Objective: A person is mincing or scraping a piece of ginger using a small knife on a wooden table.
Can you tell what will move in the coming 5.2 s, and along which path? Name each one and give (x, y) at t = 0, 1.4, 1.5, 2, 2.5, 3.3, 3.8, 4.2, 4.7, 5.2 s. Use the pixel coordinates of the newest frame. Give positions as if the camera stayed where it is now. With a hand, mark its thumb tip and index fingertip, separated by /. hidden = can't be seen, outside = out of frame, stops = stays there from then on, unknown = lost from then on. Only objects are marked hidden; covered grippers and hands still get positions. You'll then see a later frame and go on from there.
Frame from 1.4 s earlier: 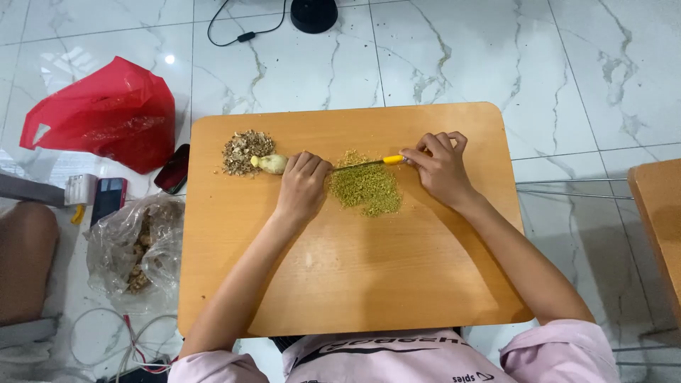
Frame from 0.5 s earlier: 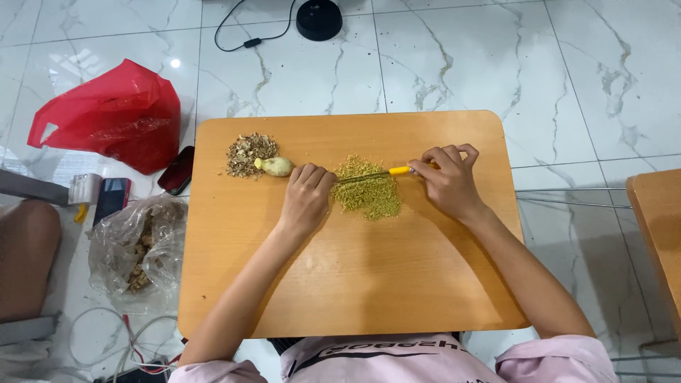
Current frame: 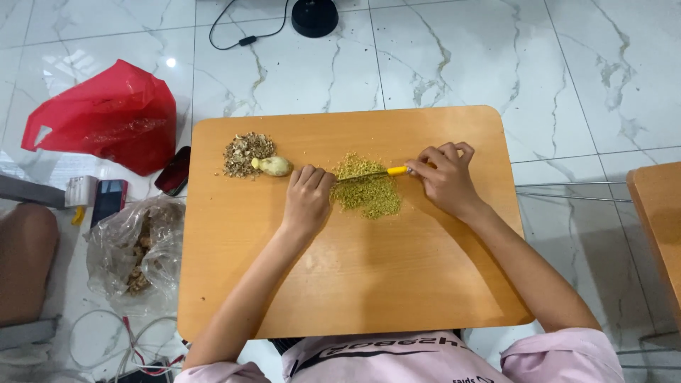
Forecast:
yellow-handled knife: (386, 172) (389, 180) (390, 181) (388, 190) (391, 196) (392, 219) (390, 219) (390, 212) (381, 174) (373, 141)
left hand: (329, 179)/(331, 183) (329, 191)/(334, 194) (330, 192)/(333, 194) (337, 200)/(337, 202) (337, 204)/(336, 211) (337, 226)/(338, 237) (335, 227)/(336, 235) (337, 213)/(335, 223) (330, 185)/(321, 186) (324, 145)/(318, 147)
right hand: (411, 163)/(408, 164) (417, 170)/(410, 173) (420, 170)/(411, 172) (411, 182)/(410, 184) (417, 184)/(414, 189) (423, 211)/(415, 214) (426, 214)/(418, 218) (426, 208)/(416, 212) (403, 165)/(408, 164) (398, 138)/(396, 133)

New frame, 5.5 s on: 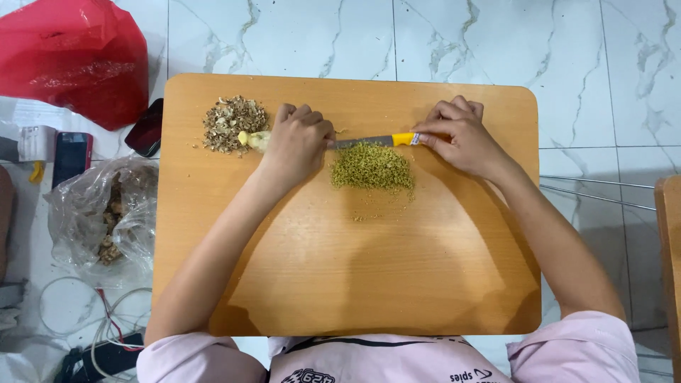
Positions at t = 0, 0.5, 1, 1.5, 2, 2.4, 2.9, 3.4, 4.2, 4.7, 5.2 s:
yellow-handled knife: (390, 139) (399, 178) (398, 184) (390, 172) (393, 152) (388, 118) (387, 154) (398, 173) (401, 156) (396, 161) (396, 167)
pile of minced ginger: (371, 167) (371, 185) (370, 190) (370, 190) (370, 190) (370, 190) (370, 185) (378, 188) stops
left hand: (333, 143)/(323, 142) (325, 177)/(327, 184) (329, 178)/(328, 187) (329, 163)/(327, 170) (329, 148)/(325, 153) (332, 116)/(324, 118) (329, 155)/(321, 156) (326, 167)/(327, 173) (324, 148)/(323, 158) (324, 150)/(329, 159) (337, 166)/(339, 172)
right hand: (420, 139)/(417, 133) (432, 178)/(425, 172) (438, 179)/(427, 180) (421, 167)/(419, 170) (420, 148)/(425, 147) (417, 116)/(416, 114) (416, 151)/(410, 149) (427, 172)/(432, 167) (430, 154)/(436, 151) (420, 159)/(427, 160) (417, 163)/(421, 164)

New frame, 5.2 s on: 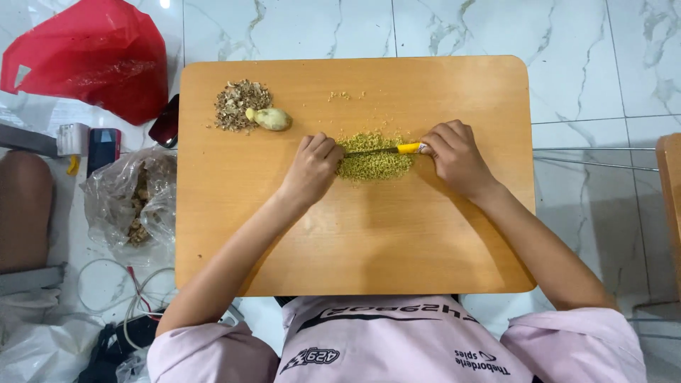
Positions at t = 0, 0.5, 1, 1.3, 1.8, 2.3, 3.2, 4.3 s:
yellow-handled knife: (396, 149) (395, 165) (401, 165) (398, 173) (402, 171) (405, 175) (396, 169) (391, 155)
left hand: (337, 150)/(338, 156) (340, 170)/(335, 171) (336, 168)/(334, 175) (340, 176)/(337, 181) (337, 172)/(333, 180) (337, 173)/(334, 181) (336, 165)/(334, 169) (325, 149)/(329, 154)
right hand: (417, 143)/(422, 145) (418, 161)/(424, 167) (431, 160)/(436, 167) (423, 167)/(428, 172) (433, 164)/(435, 169) (431, 174)/(440, 174) (418, 164)/(427, 168) (415, 151)/(424, 154)

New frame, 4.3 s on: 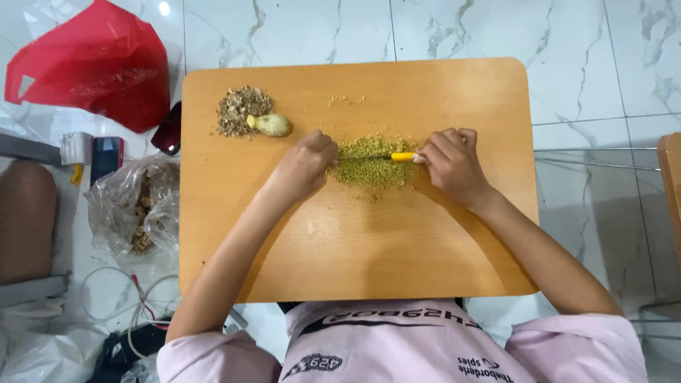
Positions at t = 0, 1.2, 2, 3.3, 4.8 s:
yellow-handled knife: (389, 156) (391, 140) (387, 84) (402, 176) (385, 157)
pile of minced ginger: (373, 162) (373, 162) (373, 162) (367, 176) (364, 183)
left hand: (324, 152)/(328, 157) (328, 139)/(328, 140) (328, 81)/(325, 84) (334, 182)/(334, 186) (316, 157)/(322, 160)
right hand: (413, 152)/(422, 155) (415, 133)/(423, 135) (411, 76)/(415, 77) (436, 172)/(432, 175) (415, 156)/(415, 156)

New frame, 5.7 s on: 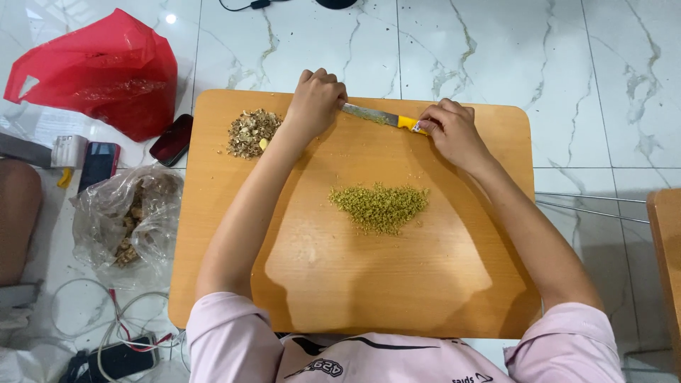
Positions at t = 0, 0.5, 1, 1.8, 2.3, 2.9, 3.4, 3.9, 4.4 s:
yellow-handled knife: (397, 120) (392, 170) (430, 119) (415, 188) (407, 194) (460, 167) (446, 175) (435, 176) (434, 179)
peeled ginger piece: (265, 144) (265, 144) (265, 144) (265, 144) (265, 144) (265, 144) (265, 144) (285, 152) (267, 162)
pile of minced ginger: (380, 207) (380, 207) (380, 207) (379, 201) (364, 199) stops
left hand: (337, 98)/(338, 102) (330, 166)/(328, 166) (361, 112)/(371, 100) (353, 166)/(355, 168) (349, 183)/(348, 187) (338, 193)/(334, 186) (275, 185)/(288, 170) (286, 166)/(280, 139) (283, 167)/(262, 153)
right hand: (422, 122)/(421, 124) (415, 167)/(418, 171) (455, 117)/(458, 120) (434, 194)/(437, 192) (426, 196)/(428, 192) (467, 186)/(474, 174) (458, 189)/(461, 176) (448, 190)/(450, 179) (445, 195)/(452, 189)

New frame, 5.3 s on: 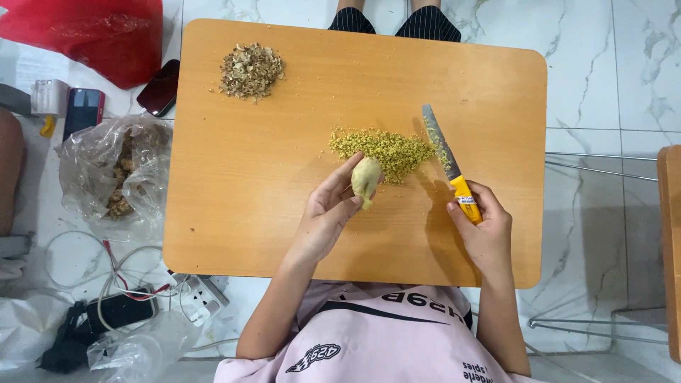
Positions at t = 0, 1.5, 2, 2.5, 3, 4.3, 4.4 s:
yellow-handled knife: (454, 177) (422, 177) (435, 202) (444, 181) (437, 152) (416, 174) (423, 180)
peeled ginger piece: (366, 179) (402, 176) (379, 157) (390, 164) (391, 171) (380, 155) (378, 145)
left hand: (359, 201)/(357, 155) (406, 196)/(396, 168) (385, 168)/(373, 144) (392, 179)/(380, 144) (393, 183)/(387, 155) (373, 156)/(371, 149) (369, 149)/(368, 141)
right hand: (452, 206)/(461, 182) (430, 205)/(430, 185) (449, 230)/(446, 210) (454, 208)/(453, 186) (455, 182)/(441, 162) (420, 200)/(422, 176) (429, 207)/(430, 183)

